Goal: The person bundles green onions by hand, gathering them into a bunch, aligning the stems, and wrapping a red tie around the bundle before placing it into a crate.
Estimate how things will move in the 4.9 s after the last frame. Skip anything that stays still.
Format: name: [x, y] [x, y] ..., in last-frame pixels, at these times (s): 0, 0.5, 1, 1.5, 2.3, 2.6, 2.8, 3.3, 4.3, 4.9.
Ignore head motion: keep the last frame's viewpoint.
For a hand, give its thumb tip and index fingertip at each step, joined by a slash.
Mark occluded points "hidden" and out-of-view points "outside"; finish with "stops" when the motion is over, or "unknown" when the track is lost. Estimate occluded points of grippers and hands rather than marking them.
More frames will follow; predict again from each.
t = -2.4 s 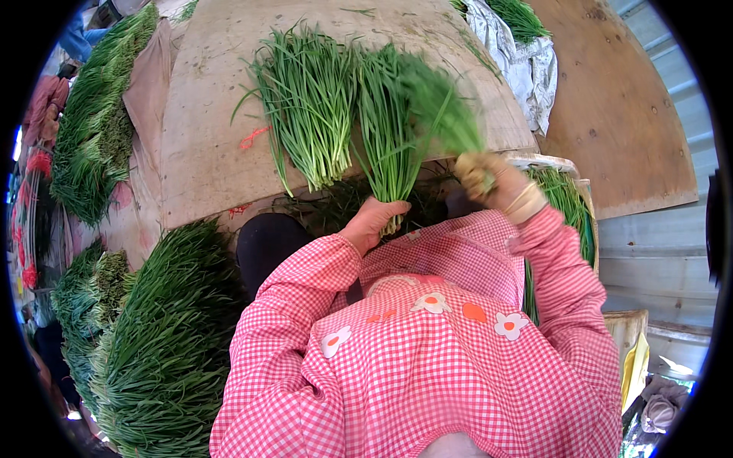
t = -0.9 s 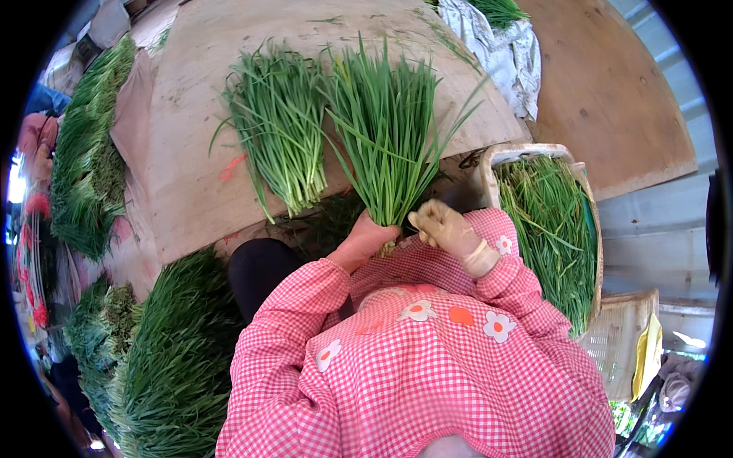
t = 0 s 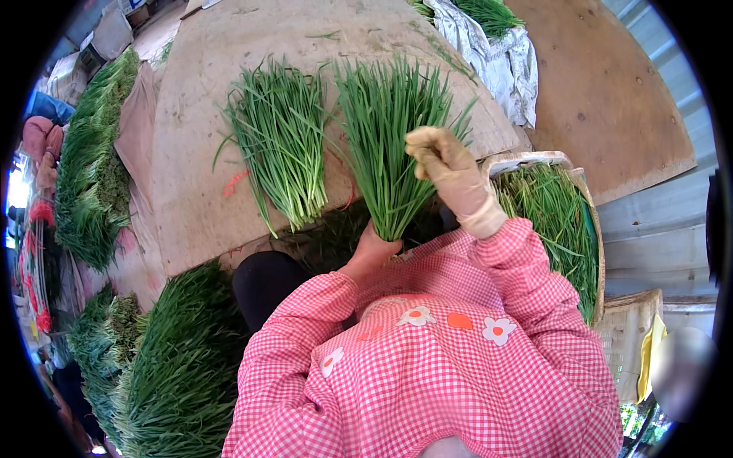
large bunch of green onions: [392, 149] [398, 154] [400, 149] [366, 134] [383, 156] [377, 155] [377, 143] [387, 156] stops
yellowed onion leaf: hidden hidden hidden hidden hidden hidden hidden [392, 172] [421, 175] [462, 186]
left hand: [396, 238]/[391, 220] [399, 237]/[392, 216] [401, 240]/[392, 216] [394, 222]/[391, 210] [412, 230]/[408, 206] [411, 228]/[403, 203] [414, 227]/[392, 196] [403, 219]/[414, 220] [410, 235]/[411, 219] [405, 223]/[411, 221]
right hand: [421, 153]/[414, 140] [408, 142]/[396, 105] [465, 102]/[461, 98] [429, 264]/[436, 248] [405, 209]/[404, 209] [401, 206]/[402, 213] [393, 205]/[405, 197] [413, 201]/[401, 199] [407, 197]/[414, 202] [449, 195]/[439, 200]

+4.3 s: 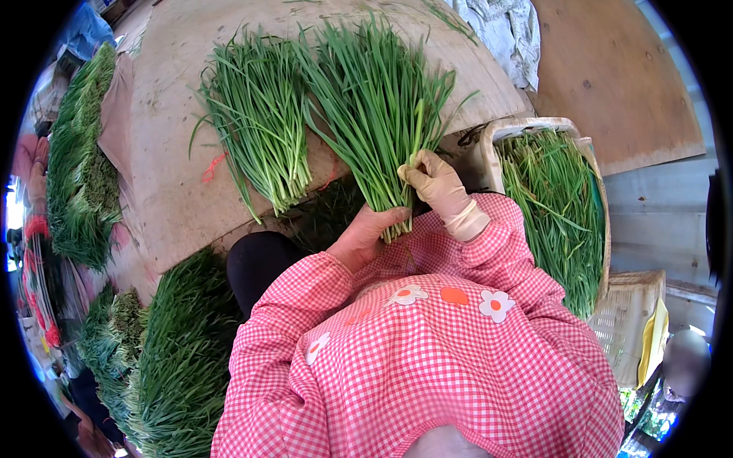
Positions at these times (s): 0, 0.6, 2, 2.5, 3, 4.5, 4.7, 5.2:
large bunch of green onions: [378, 124] [381, 125] [391, 129] [395, 130] [388, 135] [379, 119] [377, 120] [382, 124]
yellowed onion leaf: [416, 143] [463, 157] hidden hidden hidden hidden hidden hidden
left hand: [405, 211]/[406, 192] [400, 198]/[406, 194] [400, 212]/[407, 203] [407, 221]/[407, 200] [403, 223]/[406, 206] [388, 205]/[387, 192] [383, 211]/[383, 195] [380, 248]/[383, 222]
right hand: [401, 169]/[409, 174] [448, 167]/[436, 172] [412, 191]/[398, 190] [412, 182]/[428, 158] [412, 191]/[410, 137] [429, 272]/[419, 263] [437, 244]/[427, 230] [471, 135]/[469, 133]

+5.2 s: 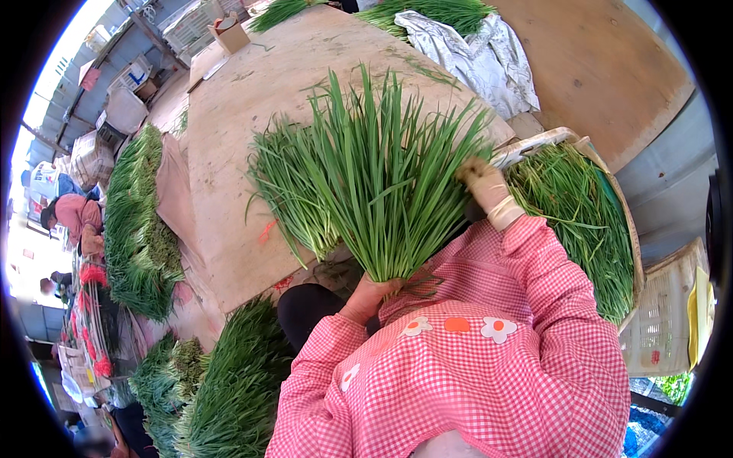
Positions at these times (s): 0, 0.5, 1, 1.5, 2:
large bunch of green onions: [387, 183] [373, 194] [376, 185] [400, 194] [395, 192]
right hand: [461, 173]/[461, 172] [409, 270]/[427, 246] [449, 311]/[444, 310] [415, 137]/[408, 122] [441, 109]/[441, 115]

